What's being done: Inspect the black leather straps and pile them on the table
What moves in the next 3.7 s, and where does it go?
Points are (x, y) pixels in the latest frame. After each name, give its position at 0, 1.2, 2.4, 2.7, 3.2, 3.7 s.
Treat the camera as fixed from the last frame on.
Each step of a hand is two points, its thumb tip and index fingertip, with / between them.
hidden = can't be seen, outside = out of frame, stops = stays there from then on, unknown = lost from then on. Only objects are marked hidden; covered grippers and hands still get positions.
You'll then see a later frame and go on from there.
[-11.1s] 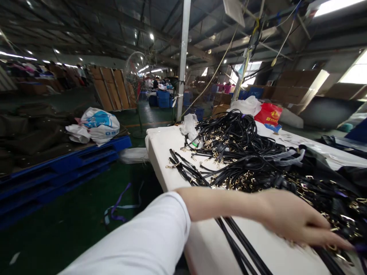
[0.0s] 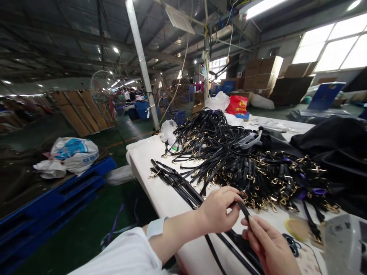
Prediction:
black leather strap: (244, 210) (254, 223) (275, 222) (272, 222) (265, 219) (264, 221)
left hand: (239, 208)/(244, 204) (258, 229)/(259, 221) (245, 219)/(257, 212) (248, 218)/(256, 212) (245, 217)/(251, 210) (246, 220)/(252, 213)
right hand: (250, 221)/(243, 223) (257, 231)/(252, 234) (307, 225)/(288, 215) (293, 220)/(282, 213) (269, 218)/(267, 212) (271, 219)/(270, 214)

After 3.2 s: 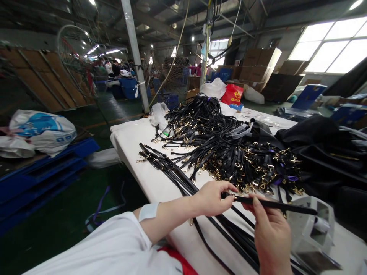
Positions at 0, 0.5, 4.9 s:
black leather strap: (249, 201) (248, 202) (238, 206)
right hand: (253, 200)/(251, 195) (255, 201)/(253, 196) (247, 214)/(240, 213)

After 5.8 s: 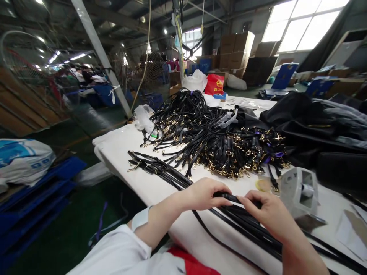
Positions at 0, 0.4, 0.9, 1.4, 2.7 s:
black leather strap: (232, 199) (228, 198) (225, 191) (218, 194) (223, 186)
left hand: (232, 207)/(232, 200) (236, 206)/(239, 203) (233, 198)/(228, 190) (215, 182)/(211, 184) (227, 172)/(222, 176)
right hand: (239, 198)/(247, 212) (234, 198)/(236, 207) (233, 194)/(235, 201) (232, 203)/(233, 210) (224, 192)/(225, 182)

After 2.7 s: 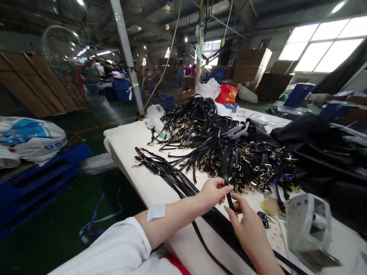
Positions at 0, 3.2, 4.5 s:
black leather strap: hidden (209, 185) (277, 211)
left hand: (237, 187)/(230, 190) (219, 189)/(217, 195) (253, 167)/(254, 167)
right hand: (230, 207)/(231, 196) (357, 267)/(354, 255) (281, 224)/(266, 220)

